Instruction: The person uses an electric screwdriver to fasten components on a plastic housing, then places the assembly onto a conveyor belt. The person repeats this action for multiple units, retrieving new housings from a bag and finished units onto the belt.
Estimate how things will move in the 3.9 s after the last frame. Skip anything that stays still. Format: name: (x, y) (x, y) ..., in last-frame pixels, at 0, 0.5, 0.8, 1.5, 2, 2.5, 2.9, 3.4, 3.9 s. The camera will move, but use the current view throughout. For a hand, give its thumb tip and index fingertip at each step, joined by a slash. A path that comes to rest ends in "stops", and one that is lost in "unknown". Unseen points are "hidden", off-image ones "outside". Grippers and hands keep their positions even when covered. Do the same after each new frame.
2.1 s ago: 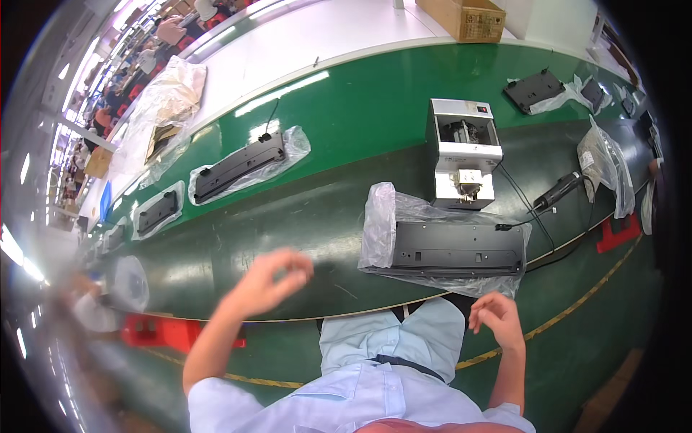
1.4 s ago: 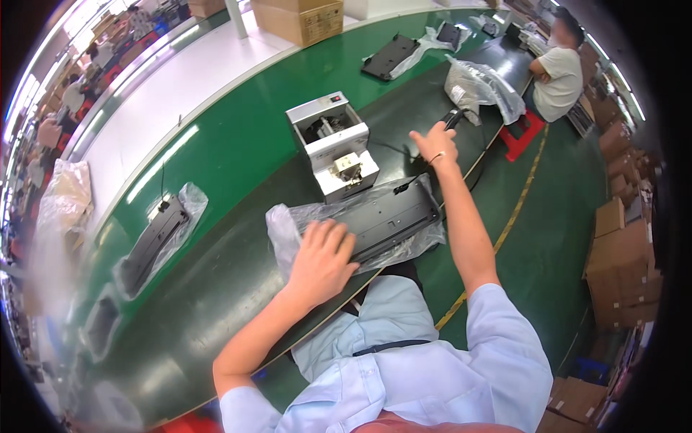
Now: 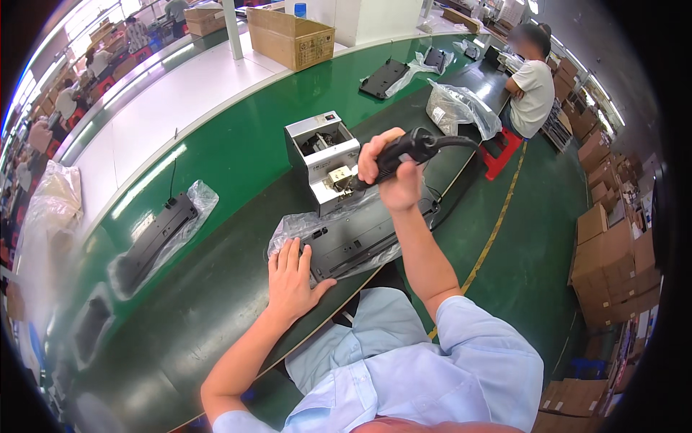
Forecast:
black electric screwdriver: (398, 155) (343, 200) (309, 211) (368, 169) (356, 232) (341, 239) (341, 178) (301, 288) (318, 291)
black plastic housing on clear bag: (357, 234) (360, 238) (359, 237) (355, 244) (346, 256) (343, 259) (343, 259) (335, 265) (338, 271)
left hand: (331, 282)/(306, 247) (332, 284)/(304, 253) (333, 285)/(304, 255) (328, 293)/(304, 259) (320, 297)/(299, 262) (316, 302)/(295, 266) (318, 303)/(296, 269) (314, 307)/(292, 272) (304, 313)/(284, 279)
right hand: (410, 170)/(373, 148) (355, 207)/(325, 196) (310, 222)/(292, 213) (381, 165)/(357, 153) (373, 236)/(346, 220) (348, 249)/(330, 238) (349, 167)/(332, 162) (315, 303)/(293, 281) (329, 306)/(297, 284)

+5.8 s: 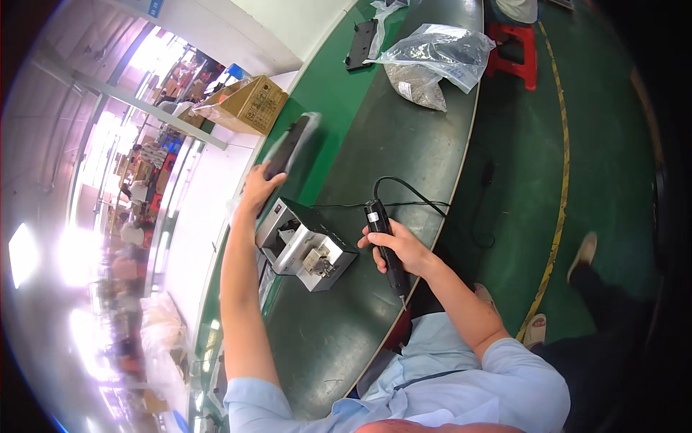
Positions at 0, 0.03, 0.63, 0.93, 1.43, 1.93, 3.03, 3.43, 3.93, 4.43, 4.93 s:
black electric screwdriver: (386, 247) (385, 247) (395, 244) (404, 237) (400, 232) (397, 236) (297, 288) (296, 295) (288, 275) (318, 311) (317, 316)
black plastic housing on clear bag: (281, 160) (284, 163) (251, 207) stops
black plastic housing on clear bag: (216, 380) (216, 380) (216, 380) (221, 374) (223, 374) (271, 371) (318, 332) stops
left hand: (283, 180)/(271, 167) (284, 181)/(274, 169) (233, 323)/(211, 313) (247, 372)/(219, 362) (248, 357)/(224, 345) (333, 356)/(304, 321) (367, 333)/(341, 313) stops
right hand: (373, 236)/(370, 233) (373, 237)/(370, 234) (385, 225)/(377, 223) (392, 215)/(382, 216) (389, 210)/(381, 212) (388, 210)/(377, 212) (297, 296)/(289, 269) (291, 300)/(295, 286) (288, 283)/(281, 253) (321, 320)/(313, 297) (323, 327)/(320, 309)

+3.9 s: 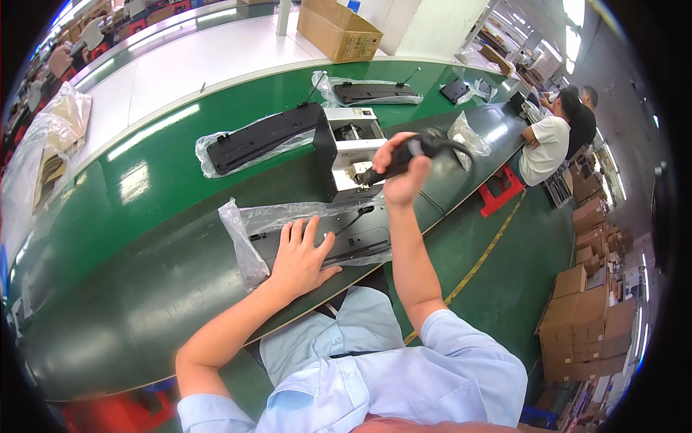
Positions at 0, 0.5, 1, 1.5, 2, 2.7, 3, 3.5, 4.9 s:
black electric screwdriver: (399, 158) (399, 204) (386, 210) (409, 164) (412, 175) (412, 182) (436, 209) (428, 212) (380, 180)
black plastic housing on clear bag: (321, 238) (322, 240) (324, 240) (325, 237) (329, 236) (327, 239) (329, 235) (343, 239) (359, 237)
left hand: (337, 270)/(330, 236) (334, 269)/(329, 235) (334, 270)/(328, 236) (334, 269)/(328, 235) (334, 269)/(328, 235) (334, 269)/(328, 235) (332, 269)/(327, 234) (325, 272)/(323, 237) (312, 277)/(299, 236)
right hand: (424, 162)/(393, 140) (426, 209)/(384, 193) (416, 216)/(370, 208) (434, 170)/(396, 151) (432, 170)/(401, 165) (438, 183)/(399, 169) (462, 212)/(424, 196) (446, 217)/(410, 205) (402, 179)/(363, 169)

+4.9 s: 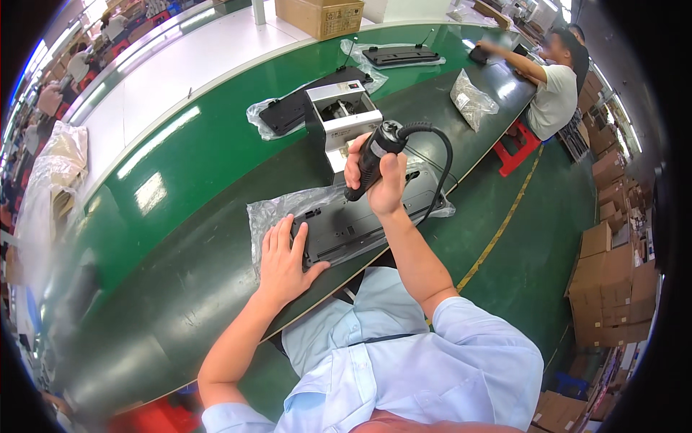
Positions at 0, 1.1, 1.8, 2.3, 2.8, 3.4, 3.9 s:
black electric screwdriver: (373, 158) (388, 160) (368, 197) (387, 177) (375, 158) (291, 187) (399, 129)
right hand: (395, 154)/(355, 148) (415, 164)/(369, 151) (388, 207)/(344, 198) (407, 187)/(364, 167) (402, 156)/(356, 145) (301, 185)/(277, 189) (429, 128)/(387, 113)

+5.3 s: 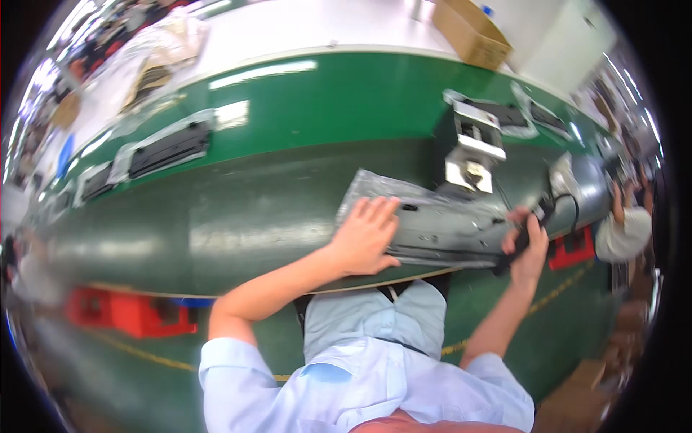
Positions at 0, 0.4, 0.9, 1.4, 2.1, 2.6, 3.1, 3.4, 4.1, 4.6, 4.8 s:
black electric screwdriver: (523, 235) (514, 252) (491, 245) (484, 242) (488, 248) stops
black plastic housing on clear bag: (441, 231) (448, 228) (331, 205) (323, 107) (387, 101) stops
left hand: (393, 262)/(395, 220) (434, 266)/(447, 221) (307, 249)/(299, 202) (319, 131)/(311, 112) (334, 324)/(274, 310) (339, 292)/(282, 286) (322, 297)/(267, 303) (325, 278)/(290, 270) (316, 308)/(277, 311) (297, 362)/(251, 342) (298, 366)/(253, 347)
right hand: (533, 216)/(518, 210) (518, 229)/(511, 229) (495, 230)/(483, 226) (488, 222)/(478, 226) stops

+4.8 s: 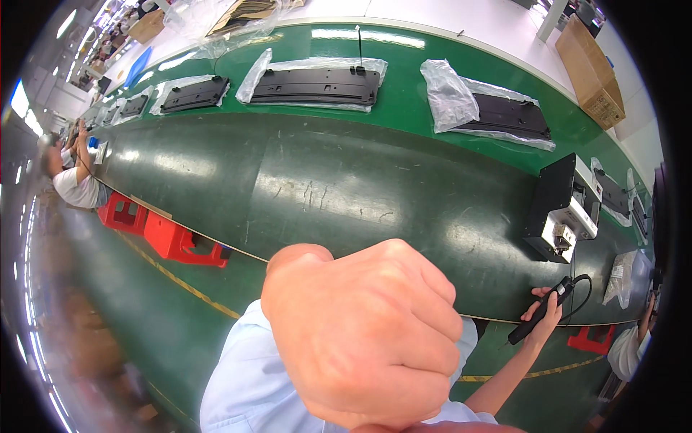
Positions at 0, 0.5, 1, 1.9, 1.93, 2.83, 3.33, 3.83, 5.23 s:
black electric screwdriver: (541, 311) (540, 310) (539, 312) (537, 312) (537, 312) (531, 317) (538, 315) (588, 334) (601, 289)
black plastic housing on clear bag: (315, 87) (315, 87) (315, 87) (315, 87) (315, 87) (395, 72) (588, 309) (550, 325) (525, 322)
left hand: (449, 415)/(396, 381) (444, 391)/(395, 364) outside/(357, 385) (392, 133)/(392, 103) (377, 131)/(375, 97) (368, 95)/(364, 61) (401, 238)/(437, 192) (478, 314)/(510, 281) (467, 310)/(494, 276)
right hand: (556, 293)/(545, 291) (556, 292)/(545, 290) (555, 293)/(545, 291) (550, 295)/(540, 295) (549, 295)/(540, 295) (546, 294)/(535, 293) (552, 299)/(539, 295) (609, 338)/(604, 307) (607, 315)/(600, 261)

